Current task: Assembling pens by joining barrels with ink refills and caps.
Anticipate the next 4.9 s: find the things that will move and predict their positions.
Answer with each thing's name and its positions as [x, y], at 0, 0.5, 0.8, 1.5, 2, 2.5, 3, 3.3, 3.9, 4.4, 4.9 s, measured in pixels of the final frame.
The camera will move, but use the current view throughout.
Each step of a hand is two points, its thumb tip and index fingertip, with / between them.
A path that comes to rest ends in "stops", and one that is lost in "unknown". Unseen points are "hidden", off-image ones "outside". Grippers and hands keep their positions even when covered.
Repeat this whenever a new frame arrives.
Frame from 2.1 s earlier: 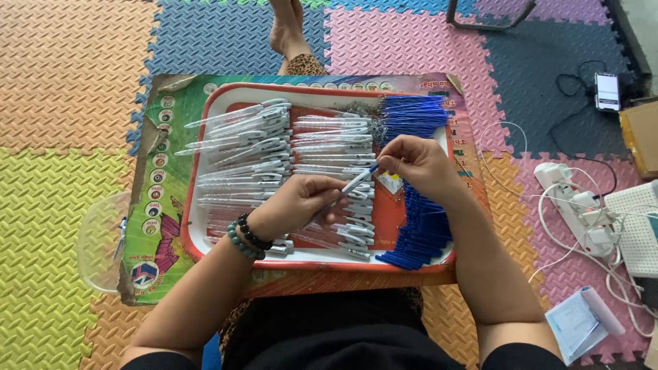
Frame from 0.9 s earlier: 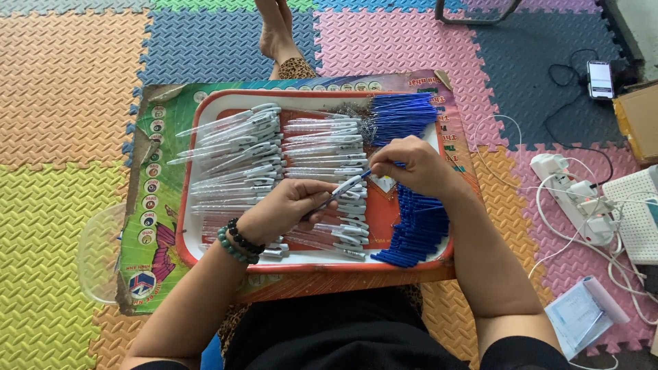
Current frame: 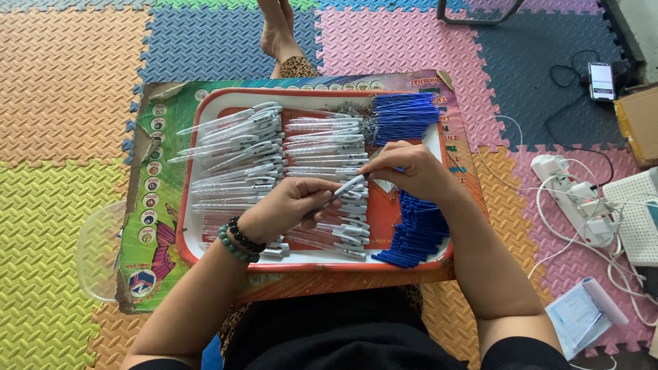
clear pen barrel with white clip: hidden hidden hidden hidden hidden hidden [354, 163] [358, 163] [358, 159] [367, 170] [366, 171]
left hand: [329, 196]/[343, 191] [329, 194]/[342, 186] [174, 170]/[178, 141] [98, 232]/[85, 223] [286, 169]/[296, 165] [327, 190]/[332, 183] [369, 172]/[364, 169] [367, 165]/[366, 164] [366, 166]/[367, 171] [378, 172]/[378, 164] [374, 171]/[376, 163]
right hand: [367, 177]/[361, 171] [363, 171]/[358, 170] [419, 131]/[419, 124] [389, 142]/[385, 136] [401, 131]/[407, 133] [396, 136]/[398, 139] [378, 160]/[382, 160] [377, 168]/[381, 164] [385, 155]/[386, 154] [402, 135]/[405, 134] [392, 147]/[392, 145]

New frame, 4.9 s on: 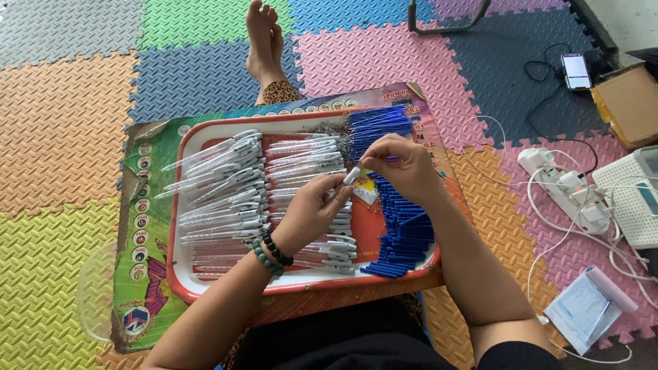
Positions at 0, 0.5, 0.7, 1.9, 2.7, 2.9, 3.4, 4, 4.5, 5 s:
clear pen barrel with white clip: [341, 186] [325, 190] [320, 191] [321, 206] [324, 210] [317, 216] [317, 214] [322, 210] stops
blue pen plunger cap: hidden hidden hidden hidden hidden hidden [361, 169] [350, 181] [352, 176] [348, 180]
thin blue ink refill: hidden [377, 157] [377, 157] [358, 165] [347, 179] [315, 220] [314, 219] [319, 216] stops
left hand: [348, 186]/[351, 177] [327, 197]/[330, 177] [319, 199]/[326, 180] [319, 208]/[329, 188] [322, 212]/[334, 191] [321, 211]/[331, 188] [320, 211]/[329, 187] [322, 213]/[334, 190] stops
right hand: [362, 161]/[362, 159] [391, 158]/[394, 155] [390, 159]/[394, 154] [376, 145]/[370, 147] [360, 164]/[344, 161] [380, 166]/[381, 162] [370, 170]/[368, 165] [358, 174]/[354, 173] [357, 173]/[351, 164] [352, 172]/[351, 173]

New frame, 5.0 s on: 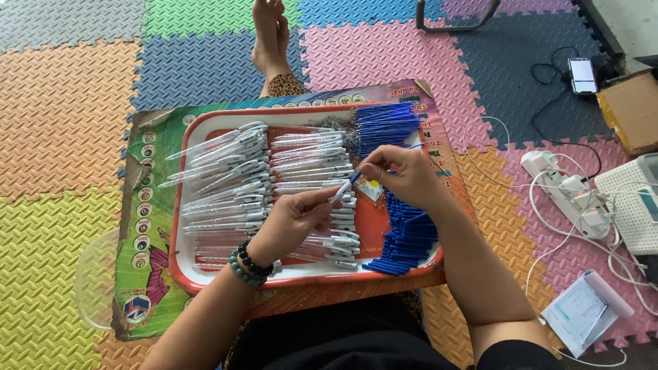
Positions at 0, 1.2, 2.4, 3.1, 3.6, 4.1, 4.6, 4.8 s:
thin blue ink refill: hidden hidden hidden [384, 154] [395, 150] [371, 162] [364, 163] hidden
left hand: [331, 208]/[343, 187] [327, 210]/[337, 197] [207, 202]/[210, 177] [113, 263]/[93, 254] [241, 179]/[249, 157] [313, 194]/[320, 183] [315, 188]/[324, 177] [318, 192]/[328, 179]
right hand: [361, 167]/[360, 169] [361, 168]/[361, 183] [382, 164]/[382, 162] [400, 151]/[397, 140] [412, 144]/[415, 138] [377, 156]/[379, 149] [368, 159]/[367, 155] [358, 169]/[358, 165]

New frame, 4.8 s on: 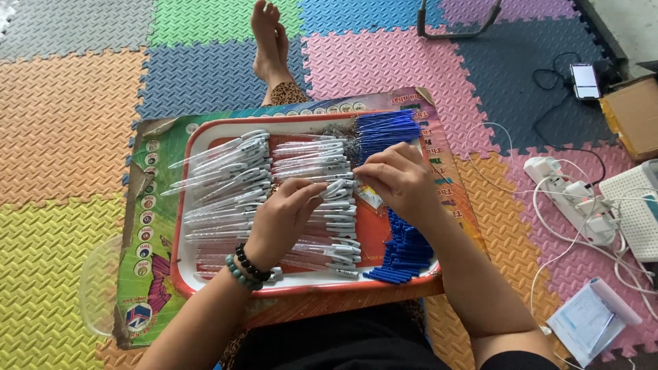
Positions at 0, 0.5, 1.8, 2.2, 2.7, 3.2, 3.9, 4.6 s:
thin blue ink refill: hidden hidden [363, 162] [344, 187] [316, 202] stops
right hand: [357, 176]/[357, 172] [357, 177]/[350, 173] [384, 148]/[380, 148] [356, 175]/[349, 172] [396, 182]/[400, 177] [362, 176]/[360, 171] [363, 176]/[361, 172] [348, 189]/[349, 187]

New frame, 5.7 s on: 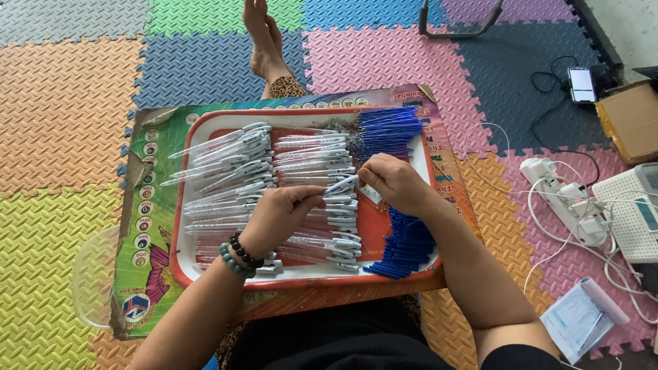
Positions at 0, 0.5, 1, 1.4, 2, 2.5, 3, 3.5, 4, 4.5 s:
clear pen barrel with white clip: [324, 192] [328, 193] [328, 194] [327, 193] [93, 238] hidden hidden hidden hidden hidden
thin blue ink refill: [324, 192] [328, 193] [328, 194] [327, 193] [93, 238] hidden hidden hidden hidden hidden
left hand: [316, 197]/[327, 191] [319, 200]/[330, 192] [319, 200]/[329, 192] [316, 200]/[329, 191] [95, 243]/[94, 248] [85, 195]/[70, 177] [328, 273]/[334, 263] [323, 246]/[335, 242] [323, 240]/[330, 230] [305, 203]/[310, 188]
right hand: [359, 170]/[360, 183] [360, 167]/[374, 195] [362, 165]/[378, 199] [361, 170]/[363, 189] [370, 187]/[372, 184] [377, 184]/[381, 182] [379, 175]/[371, 165] [378, 175]/[371, 169] [374, 164]/[374, 159] [324, 121]/[322, 119]

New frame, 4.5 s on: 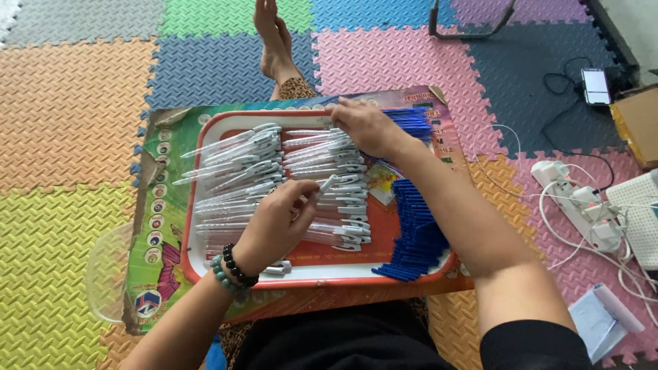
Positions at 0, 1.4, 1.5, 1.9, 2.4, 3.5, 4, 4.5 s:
clear pen barrel with white clip: [315, 196] [327, 193] [327, 193] [325, 190] [318, 184] [325, 186] [337, 197] [332, 209]
thin blue ink refill: hidden hidden hidden hidden hidden [370, 158] [353, 180] [331, 214]
left hand: [315, 204]/[321, 189] [322, 199]/[332, 183] [323, 198]/[332, 183] [322, 199]/[331, 181] [321, 195]/[321, 172] [330, 190]/[331, 174] [338, 205]/[344, 186] [333, 212]/[327, 162]
right hand: [335, 122]/[332, 120] [358, 171]/[357, 168] [358, 172]/[358, 169] [352, 176]/[345, 177] [379, 96]/[379, 91] [386, 156]/[384, 152] [379, 157]/[365, 160] [475, 225]/[467, 213]

